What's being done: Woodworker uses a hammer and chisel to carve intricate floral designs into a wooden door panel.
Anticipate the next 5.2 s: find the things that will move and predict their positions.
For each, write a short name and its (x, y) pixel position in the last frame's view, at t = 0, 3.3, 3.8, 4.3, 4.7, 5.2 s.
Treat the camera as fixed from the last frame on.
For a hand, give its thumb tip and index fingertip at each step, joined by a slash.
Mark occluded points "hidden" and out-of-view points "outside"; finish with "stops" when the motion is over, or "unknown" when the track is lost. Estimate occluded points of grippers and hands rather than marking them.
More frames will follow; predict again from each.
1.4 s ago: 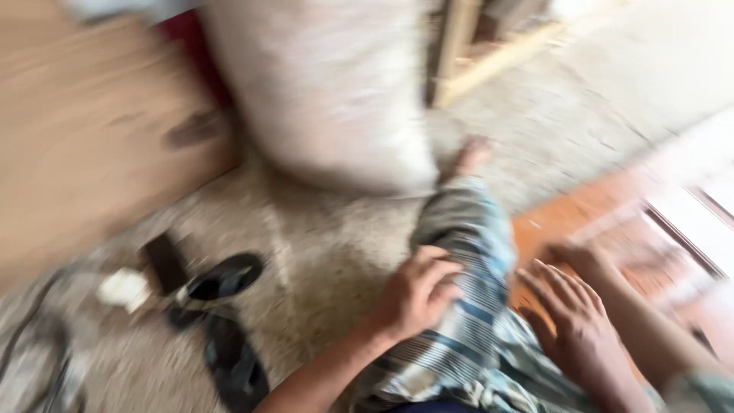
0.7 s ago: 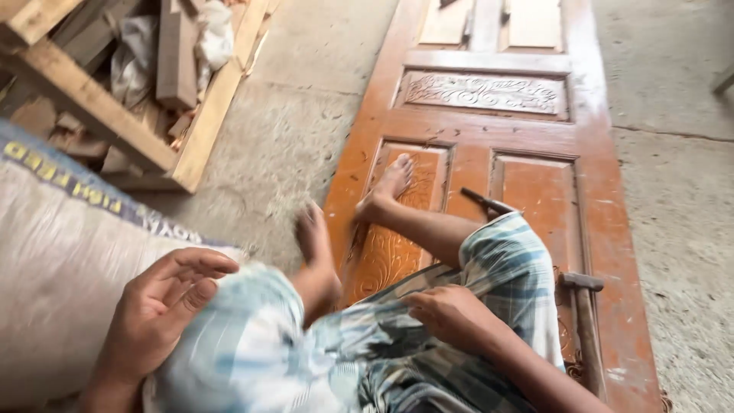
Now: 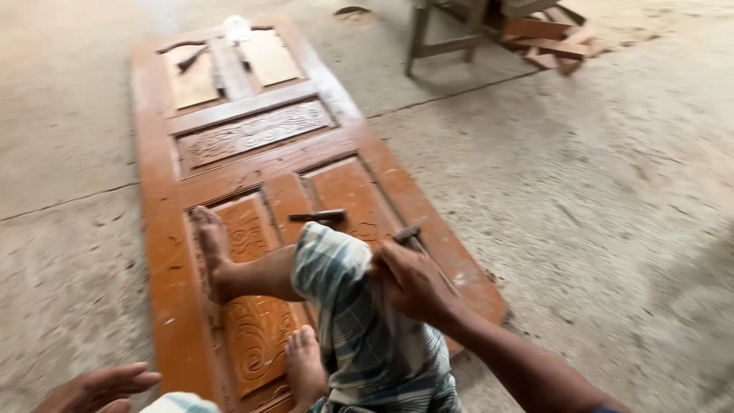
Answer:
wooden-handled steel hammer: (415, 250) (412, 282) (453, 279) (449, 285) (450, 285) (443, 290)
left hand: (132, 391)/(143, 363) (315, 284)/(327, 284) (390, 258)/(395, 260) (407, 273)/(405, 273) (417, 279)/(414, 277) (440, 257)/(441, 260)
right hand: (373, 264)/(381, 263) (403, 295)/(411, 300) (444, 285)/(449, 286) (439, 294)/(447, 292) (438, 296)/(445, 297) (434, 302)/(441, 300)

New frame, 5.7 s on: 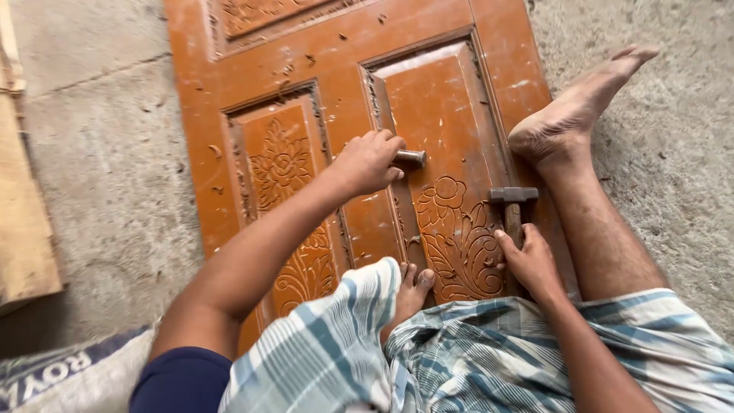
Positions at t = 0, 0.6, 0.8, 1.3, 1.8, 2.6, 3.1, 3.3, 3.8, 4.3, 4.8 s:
wooden-handled steel hammer: (514, 229) (508, 226) (508, 223) (503, 230) (502, 231) (502, 233) (510, 119) (485, 93) (501, 113) (514, 130) (522, 134)
wooden-handled carving chisel: (393, 154) (409, 92) (423, 113) (437, 128) (439, 125) (437, 129) (446, 132) (444, 132) (443, 142) (453, 143) (456, 151)
left hand: (398, 176)/(398, 150) (432, 109)/(431, 92) (449, 106)/(444, 111) (461, 116)/(459, 120) (460, 106)/(449, 112) (460, 106)/(451, 113) (476, 108)/(464, 121) (473, 108)/(462, 119) (476, 114)/(465, 125) (488, 117)/(477, 125) (498, 133)/(485, 136)
right hand: (499, 234)/(509, 236) (490, 230)/(497, 226) (491, 226)/(497, 222) (485, 230)/(494, 225) (484, 232)/(492, 227) (485, 233)/(491, 229) (502, 122)/(509, 94) (471, 86)/(478, 67) (468, 78)/(479, 77) (497, 99)/(511, 95) (500, 101)/(507, 89)

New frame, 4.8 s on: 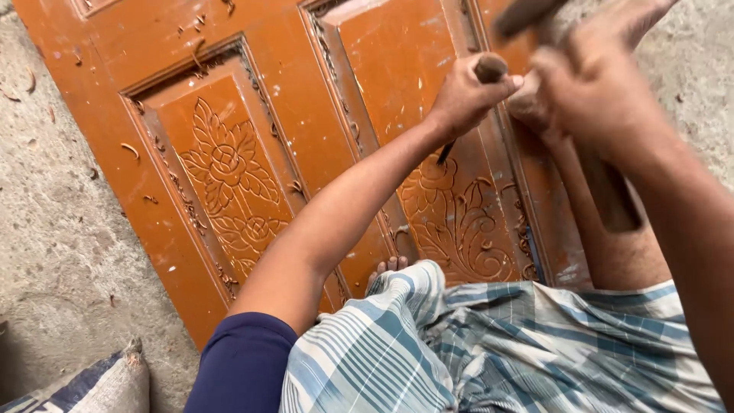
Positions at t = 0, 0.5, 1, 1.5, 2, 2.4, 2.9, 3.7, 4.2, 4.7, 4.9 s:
wooden-handled steel hammer: (573, 103) (569, 93) (582, 91) (552, 105) (562, 72) (533, 97) (534, 76) (484, 108) (473, 115) (462, 115) (461, 119)
wooden-handled carving chisel: (466, 112) (471, 108) (466, 111) (465, 114) (462, 113) (457, 115) (448, 114) (432, 130) (432, 136) stops
left hand: (520, 78)/(500, 81) (525, 81)/(508, 83) (523, 82)/(504, 81) (519, 80)/(499, 80) (511, 77)/(489, 89) (499, 70)/(484, 80) (482, 69)/(470, 84) (442, 83)/(439, 85) (427, 90)/(426, 86) (427, 100)/(419, 97) (427, 104)/(420, 102)
right hand: (543, 54)/(551, 30) (551, 56)/(570, 40) (544, 69)/(613, 9) (538, 43)/(550, 17) (553, 10)/outside (508, 51)/(530, 27) (493, 49)/(507, 38) (452, 82)/(468, 58) (444, 91)/(464, 71) (432, 109)/(453, 93) (436, 119)/(457, 108)

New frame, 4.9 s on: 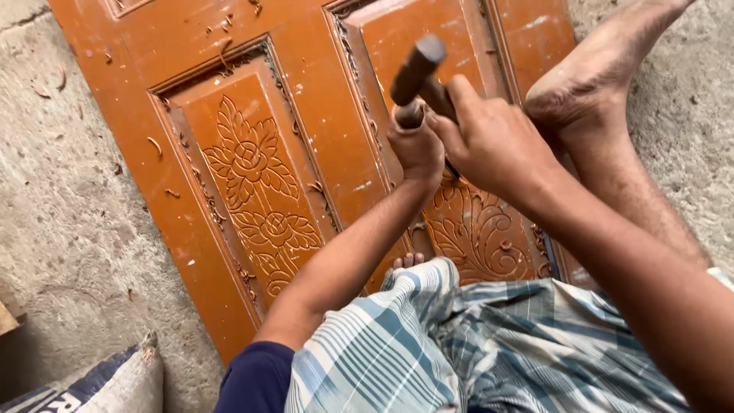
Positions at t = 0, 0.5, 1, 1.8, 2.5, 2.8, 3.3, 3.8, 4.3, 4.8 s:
wooden-handled steel hammer: (461, 124) (539, 287) (526, 285) (528, 282) (580, 297) (563, 302) (567, 307) (556, 285) (624, 271) (592, 256)
wooden-handled carving chisel: (429, 143) (438, 123) (459, 113) (526, 175) (489, 212) (499, 205) (501, 201) (504, 193) (504, 182) (504, 175)
left hand: (430, 111)/(423, 109) (451, 75)/(446, 86) (499, 105)/(486, 106) (557, 207)/(546, 180) (520, 250)/(525, 243) (526, 236)/(533, 229) (537, 223)/(536, 220) (550, 206)/(540, 206) (559, 183)/(544, 183) (554, 164)/(548, 166)
right hand: (437, 124)/(458, 114) (519, 250)/(521, 257) (506, 240)/(524, 259) (511, 240)/(521, 255) (583, 272)/(588, 247) (569, 283)/(564, 292) (569, 274)/(570, 287) (547, 256)/(558, 253) (638, 236)/(631, 246) (585, 215)/(584, 220)

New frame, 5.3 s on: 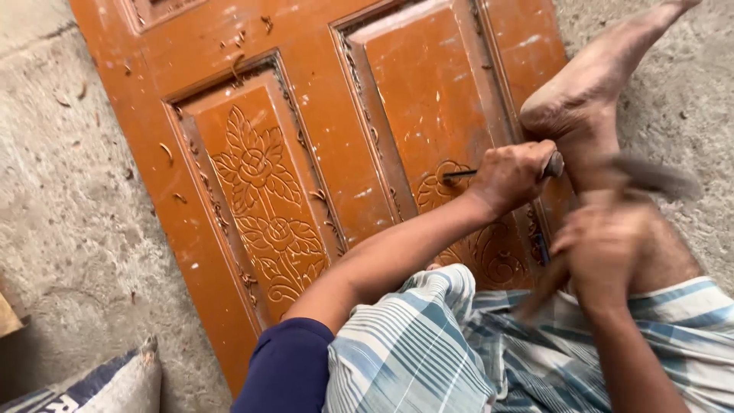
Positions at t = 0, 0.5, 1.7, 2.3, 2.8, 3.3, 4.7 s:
wooden-handled steel hammer: (596, 229) (615, 236) (571, 281) (536, 288) (517, 294) (500, 291) (577, 133)
wooden-handled carving chisel: (503, 170) (500, 172) (492, 188) (488, 195) (487, 136) (445, 132) (475, 136)
left hand: (547, 158)/(543, 158) (542, 165)/(538, 163) (538, 201)/(528, 201) (525, 211)/(523, 210) (516, 137)/(514, 134) (474, 99)/(463, 107) (525, 117)/(509, 119)
right hand: (604, 189)/(606, 190) (621, 194)/(620, 212) (587, 252)/(583, 260) (534, 258)/(534, 269) (517, 255)/(512, 262) (495, 253)/(493, 259) (549, 110)/(557, 85)

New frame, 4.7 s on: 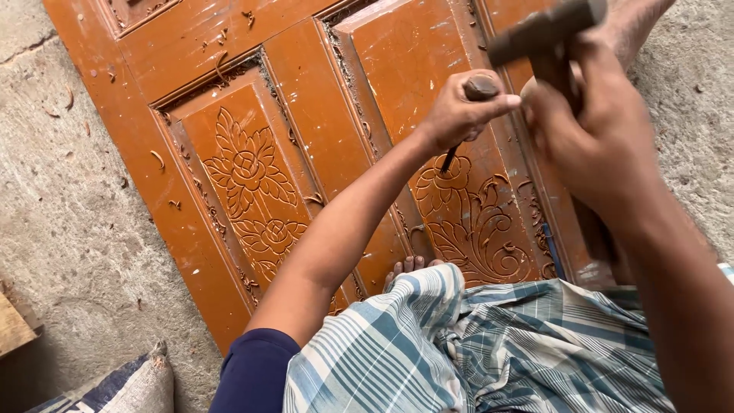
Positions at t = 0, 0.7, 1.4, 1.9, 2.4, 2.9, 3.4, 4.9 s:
wooden-handled steel hammer: (568, 120) (496, 69) (453, 91) (432, 110) (406, 127) (404, 125) (541, 274) (425, 96)
wooden-handled carving chisel: (463, 125) (443, 120) (425, 131) (410, 138) (392, 145) (386, 147) (410, 130) (401, 139)
left hand: (514, 103)/(498, 105) (472, 84)/(468, 88) (434, 85)/(434, 87) (406, 95)/(405, 96) (386, 114)/(389, 107) (373, 111)/(382, 111) (406, 92)/(404, 102) (398, 98)/(404, 106)
right hand: (537, 97)/(545, 69) (466, 33)/(459, 22) (431, 77)/(440, 47) (401, 86)/(408, 66) (379, 103)/(383, 85) (385, 120)/(380, 92) (517, 232)/(520, 232) (383, 97)/(386, 77)

